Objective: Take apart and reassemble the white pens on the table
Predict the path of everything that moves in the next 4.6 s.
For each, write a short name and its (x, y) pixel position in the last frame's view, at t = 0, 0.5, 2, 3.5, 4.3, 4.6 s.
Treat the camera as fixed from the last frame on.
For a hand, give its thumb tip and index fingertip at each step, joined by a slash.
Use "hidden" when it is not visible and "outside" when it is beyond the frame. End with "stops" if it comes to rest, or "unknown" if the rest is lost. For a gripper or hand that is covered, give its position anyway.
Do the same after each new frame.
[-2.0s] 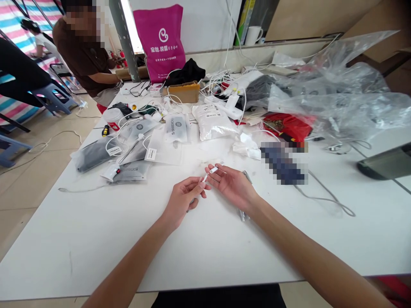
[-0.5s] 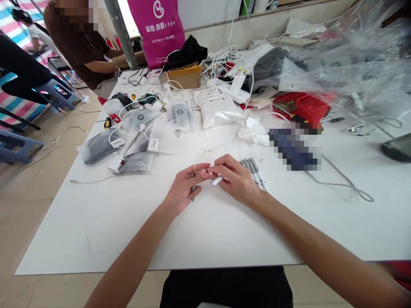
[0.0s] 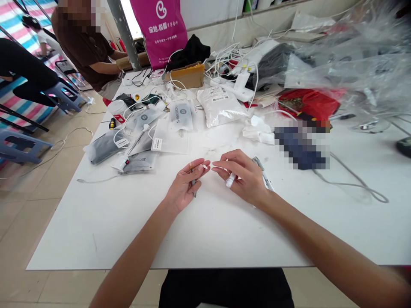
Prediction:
white pen upper barrel: (231, 180) (226, 182) (226, 178) (222, 180) (228, 172) (225, 177)
left hand: (204, 167)/(203, 161) (208, 169)/(208, 163) (208, 169)/(208, 163) (209, 168)/(208, 165) (211, 170)/(213, 167) (207, 168)/(207, 158)

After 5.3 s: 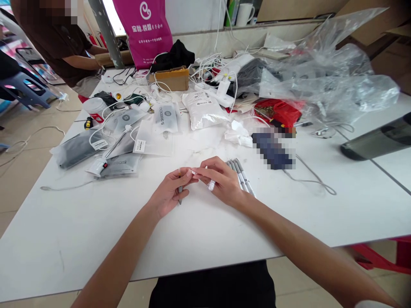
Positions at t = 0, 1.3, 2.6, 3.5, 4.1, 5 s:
white pen upper barrel: (211, 185) (217, 189) (216, 190) stops
left hand: (194, 171)/(195, 176) (187, 164)/(196, 166) stops
right hand: (202, 175)/(191, 171) (203, 176)/(201, 170) (201, 177)/(200, 171) (200, 180)/(199, 173) stops

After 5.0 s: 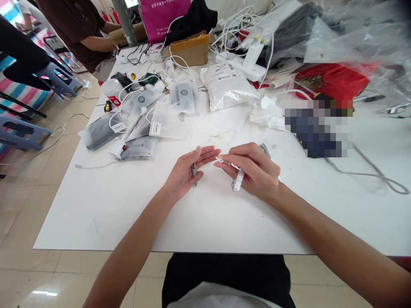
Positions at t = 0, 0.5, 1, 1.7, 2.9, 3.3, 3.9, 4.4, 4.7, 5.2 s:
white pen upper barrel: (238, 181) (238, 181) (239, 182) (240, 181) (239, 181) (236, 171) (233, 167) (232, 168) (233, 167) (236, 160)
left hand: (202, 146)/(215, 149) (203, 146)/(215, 149) (203, 146)/(215, 148) (203, 145)/(215, 148) (202, 145)/(215, 149) (202, 146)/(216, 150) (198, 144)/(208, 145) (197, 143)/(209, 145) (201, 145)/(211, 148) (215, 158)/(213, 159)
right hand: (219, 164)/(218, 158) (218, 165)/(219, 159) (219, 166)/(218, 159) (219, 166)/(219, 159) (219, 166)/(218, 159) (220, 157)/(218, 154) (221, 155)/(218, 153) (220, 156)/(217, 154) (219, 157)/(216, 154) (217, 153)/(214, 153)

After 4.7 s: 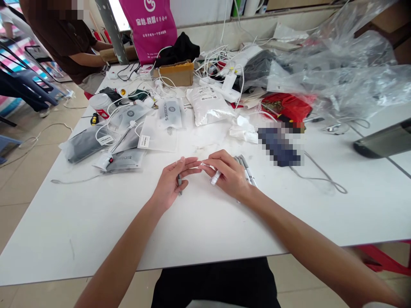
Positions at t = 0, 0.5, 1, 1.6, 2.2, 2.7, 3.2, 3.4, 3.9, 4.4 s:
white pen upper barrel: (216, 177) (218, 170) (227, 160) (213, 169) (220, 168) (219, 168) (215, 175) (216, 174) (222, 172) (222, 170)
pen body with grey grip: (179, 181) (183, 184) (179, 183) (183, 176) (179, 183) (180, 183) (186, 181) (187, 183) (186, 187) (190, 190)
left hand: (187, 157)/(197, 160) (200, 169)/(199, 170) (195, 166)/(193, 164) (201, 169)/(200, 171) (192, 162)/(197, 167) (194, 163)/(199, 172) (193, 161)/(202, 176) (197, 164)/(198, 181) (199, 168)/(203, 177) (203, 169)/(207, 180)
right hand: (204, 168)/(201, 165) (202, 165)/(199, 164) (203, 160)/(203, 158) (196, 168)/(195, 167) (200, 164)/(201, 162) (201, 165)/(199, 165) (199, 168)/(198, 169) (200, 167)/(200, 168) (200, 170)/(198, 170) (199, 171)/(202, 174)

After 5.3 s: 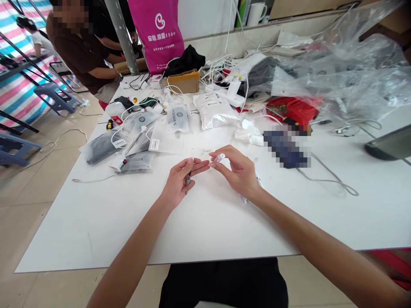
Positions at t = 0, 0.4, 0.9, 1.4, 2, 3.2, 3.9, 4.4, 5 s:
white pen upper barrel: (219, 158) (215, 168) (215, 173) (215, 173) (214, 172) (213, 162) (213, 168) stops
right hand: (212, 163)/(210, 158) (209, 171)/(204, 168) (210, 173)/(204, 169) (211, 173)/(203, 170) (211, 172)/(204, 169) (213, 166)/(207, 158) (212, 169)/(204, 165) stops

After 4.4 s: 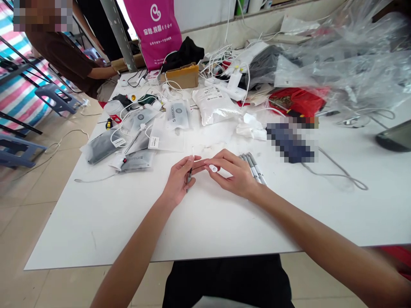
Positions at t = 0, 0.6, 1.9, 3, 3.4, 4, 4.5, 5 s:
white pen upper barrel: (213, 169) (214, 168) (204, 156) (202, 161) (201, 162) (206, 154) (180, 144) (178, 147)
pen body with grey grip: (189, 177) (189, 176) (187, 170) (187, 170) (193, 165) (196, 159) (182, 166) (184, 171)
left hand: (196, 156)/(200, 160) (195, 156)/(199, 159) (196, 157)/(197, 156) (200, 165)/(202, 161) (200, 167)/(203, 158) (196, 164)/(200, 164) (179, 152)/(191, 151) (182, 151)/(195, 153)
right hand: (212, 169)/(202, 163) (211, 169)/(204, 164) (212, 162)/(203, 156) (213, 162)/(201, 158) (211, 168)/(198, 154) (223, 157)/(222, 141) (272, 155)/(288, 140) (272, 155)/(289, 141)

